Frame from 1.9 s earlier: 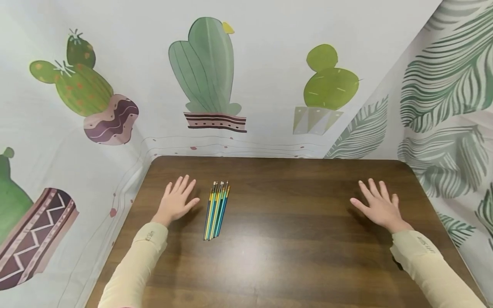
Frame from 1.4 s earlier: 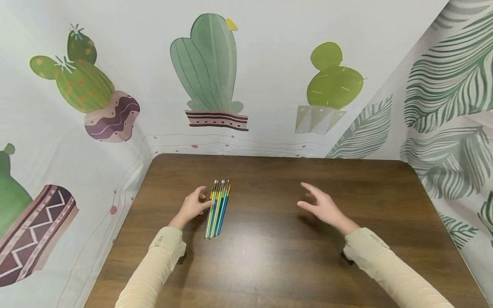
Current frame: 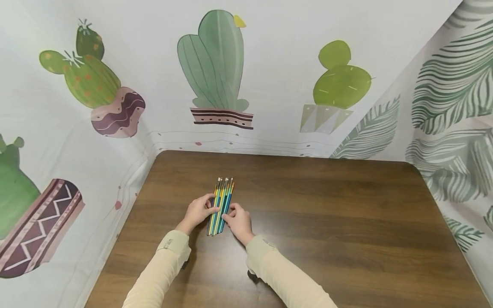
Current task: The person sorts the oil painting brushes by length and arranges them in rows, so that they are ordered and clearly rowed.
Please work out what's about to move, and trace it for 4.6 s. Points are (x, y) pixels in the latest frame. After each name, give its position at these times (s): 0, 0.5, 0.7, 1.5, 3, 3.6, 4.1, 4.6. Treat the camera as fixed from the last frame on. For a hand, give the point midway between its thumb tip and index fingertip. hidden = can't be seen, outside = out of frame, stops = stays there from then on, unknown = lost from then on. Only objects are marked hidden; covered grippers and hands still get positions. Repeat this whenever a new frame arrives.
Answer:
short dark blue paintbrush: (230, 199) (230, 199) (230, 199) (229, 201) (232, 201) (267, 181) (290, 175) (282, 176)
right hand: (226, 211) (227, 209) (227, 210) (228, 211) (234, 207) (268, 185) (292, 176) (284, 177)

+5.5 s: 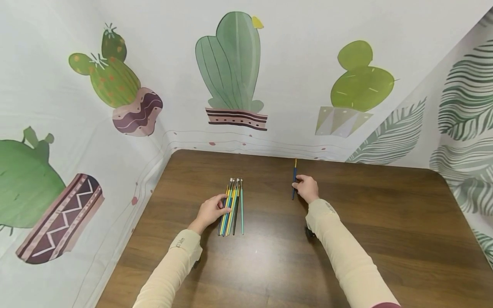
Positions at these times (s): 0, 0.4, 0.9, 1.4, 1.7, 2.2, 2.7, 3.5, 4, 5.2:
long teal paintbrush: (242, 208) (242, 208) (242, 208) (242, 208) (241, 208) (242, 208) (242, 207) (250, 208) (275, 224) (296, 239)
right hand: (296, 180) (297, 179) (262, 190) (241, 207) (241, 207) (241, 208) (242, 207) (250, 210) (277, 227) (298, 239)

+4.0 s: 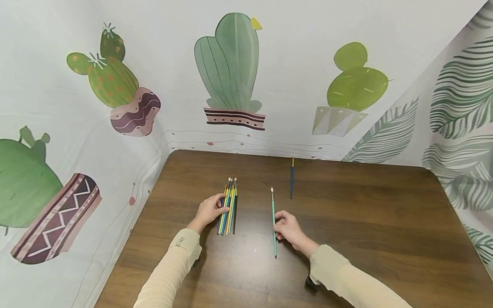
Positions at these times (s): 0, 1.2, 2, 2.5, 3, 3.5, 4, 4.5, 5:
long teal paintbrush: (273, 222) (294, 236) (292, 237) (291, 237) (290, 237) (290, 231) stops
right hand: (275, 225) (296, 237) (294, 237) (293, 236) (288, 228) (248, 216) (236, 210) stops

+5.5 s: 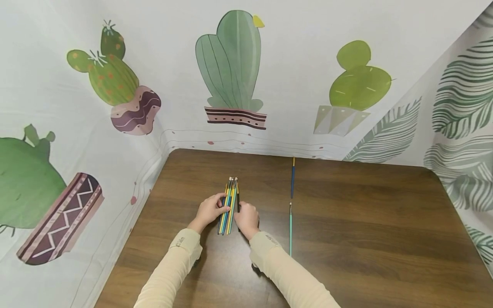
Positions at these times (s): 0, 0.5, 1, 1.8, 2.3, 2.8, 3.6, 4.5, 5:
short black paintbrush: (239, 205) (239, 204) (239, 205) (241, 205) (250, 198) (282, 177) (299, 177) stops
right hand: (239, 208) (238, 209) (238, 208) (242, 207) (250, 199) (283, 176) (301, 179) stops

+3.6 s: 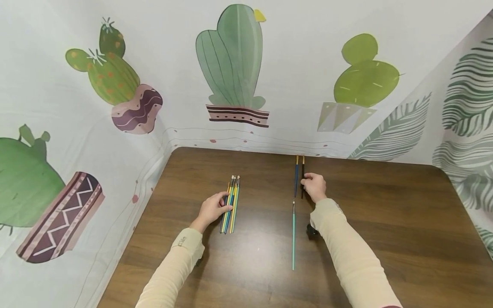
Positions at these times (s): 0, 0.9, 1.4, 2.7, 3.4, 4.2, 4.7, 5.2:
right hand: (304, 178) (303, 177) (300, 178) (247, 199) (235, 209) (236, 208) stops

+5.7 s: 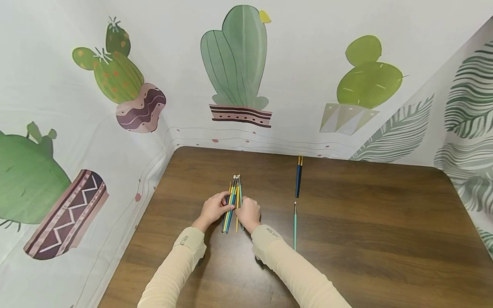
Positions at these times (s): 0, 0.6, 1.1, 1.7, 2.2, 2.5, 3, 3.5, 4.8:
long teal paintbrush: (242, 202) (250, 202) (287, 209) (302, 233) (302, 236) (303, 236) (303, 236) (300, 237) (299, 233)
right hand: (240, 207) (251, 205) (287, 213) (304, 237) (304, 239) (305, 237) (304, 236) (303, 238) (262, 216)

